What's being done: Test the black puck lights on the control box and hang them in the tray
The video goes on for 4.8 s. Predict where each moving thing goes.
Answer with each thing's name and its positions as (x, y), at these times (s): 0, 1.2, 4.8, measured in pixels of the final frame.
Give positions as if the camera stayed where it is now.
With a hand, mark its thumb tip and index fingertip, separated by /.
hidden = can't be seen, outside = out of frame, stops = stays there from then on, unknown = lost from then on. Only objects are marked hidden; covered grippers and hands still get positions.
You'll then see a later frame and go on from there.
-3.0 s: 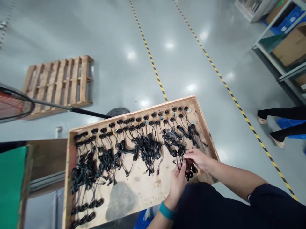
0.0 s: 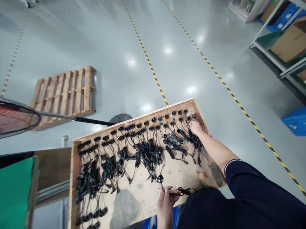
black puck light with cable: (197, 135) (197, 129) hidden
black puck light with cable: (170, 190) (176, 181) hidden
left hand: (168, 187)/(170, 188) (178, 181)/(183, 183) unknown
right hand: (187, 124)/(189, 124) (193, 118)/(195, 119) outside

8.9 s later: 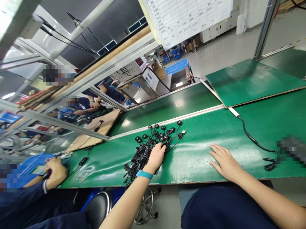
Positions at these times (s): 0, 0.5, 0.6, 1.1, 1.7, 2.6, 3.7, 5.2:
black puck light with cable: hidden hidden hidden hidden hidden hidden (197, 147) (209, 147)
black puck light with cable: hidden hidden hidden hidden hidden hidden (198, 150) (211, 149)
black puck light with cable: hidden hidden hidden hidden hidden hidden (199, 151) (215, 153)
black puck light with cable: hidden hidden hidden hidden hidden hidden (201, 155) (231, 158)
left hand: (162, 151)/(165, 148) (157, 144)/(155, 145) (159, 149)/(156, 148) (156, 147)/(156, 146) (160, 147)/(160, 147) (160, 147)/(158, 146) (188, 142)/(193, 144) (193, 147)/(193, 147)
right hand: (212, 161)/(209, 153) (212, 161)/(209, 153) (212, 161)/(209, 153) (211, 161)/(209, 153) (212, 161)/(209, 153) (212, 161)/(209, 154) (200, 161)/(194, 148) (225, 156)/(226, 155)

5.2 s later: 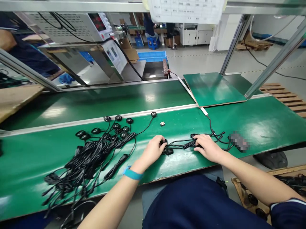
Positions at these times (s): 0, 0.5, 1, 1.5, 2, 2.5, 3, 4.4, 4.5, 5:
black puck light with cable: (182, 141) (178, 132) (186, 127) stops
black puck light with cable: (184, 145) (184, 145) (189, 140) (184, 133) (187, 131) stops
black puck light with cable: (186, 146) (186, 146) (186, 146) (186, 146) (186, 141) (188, 139) stops
black puck light with cable: (190, 148) (190, 148) (190, 148) (190, 148) (190, 148) (205, 146) (200, 146) (207, 147) (205, 146) (196, 146)
small white test piece: (163, 123) (163, 123) (163, 123) (163, 123) (163, 123) (163, 123) (163, 123) (163, 123) (163, 123) (158, 127)
black control box connector lead: (228, 147) (228, 147) (228, 147) (228, 147) (228, 147) (228, 147) (228, 147) (224, 151) stops
left hand: (166, 142)/(165, 142) (163, 134)/(161, 135) (163, 156)/(166, 150) (157, 139)/(154, 141) (154, 150)/(151, 149) (170, 159)/(169, 151) (159, 162)/(157, 156) (219, 150)/(217, 153) (219, 150)/(218, 153) (184, 125)/(181, 123)
right hand: (195, 148)/(197, 147) (193, 130)/(191, 129) (201, 141)/(198, 138) (195, 137)/(195, 135) (196, 134)/(197, 134) (210, 155)/(210, 153) (205, 150)/(204, 148) (223, 152)/(218, 150) (223, 152)/(218, 151) (225, 151)/(223, 148)

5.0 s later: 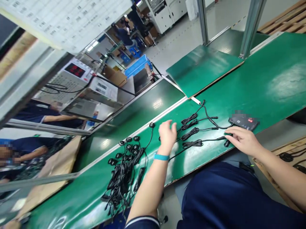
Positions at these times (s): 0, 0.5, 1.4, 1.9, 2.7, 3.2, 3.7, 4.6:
small white test piece: (157, 136) (151, 142) (158, 175) (161, 173) (159, 171) stops
left hand: (177, 125)/(175, 123) (150, 143)/(151, 145) (158, 177)/(158, 176) (162, 177)/(160, 172) unknown
right hand: (228, 136)/(225, 134) (224, 138)/(222, 135) (195, 155)/(192, 153) (194, 155)/(192, 155) (247, 137)/(248, 129) (245, 136)/(248, 127) (248, 135)/(252, 127) (248, 136)/(251, 127)

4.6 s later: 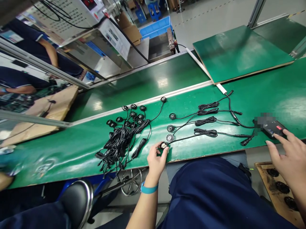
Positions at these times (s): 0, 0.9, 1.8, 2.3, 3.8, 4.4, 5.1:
black puck light with cable: (202, 122) (202, 122) (202, 122) (202, 122) (202, 122) (206, 127) (209, 127)
black puck light with cable: (203, 132) (201, 133) (201, 133) (201, 133) (209, 134) (215, 132) (215, 132)
small white test piece: (164, 146) (168, 137) (169, 137) (170, 138) (171, 135) stops
left hand: (166, 148)/(161, 142) (168, 139)/(167, 139) (167, 140)/(167, 139) (169, 140)/(167, 139) (239, 130)/(239, 129) (243, 134)/(239, 134) (211, 131)/(208, 122)
right hand: (268, 142)/(274, 134) (268, 142)/(273, 136) (270, 140)/(281, 133) (258, 142)/(260, 136) (249, 133)/(245, 131) (250, 133)/(243, 132) (265, 139)/(263, 133)

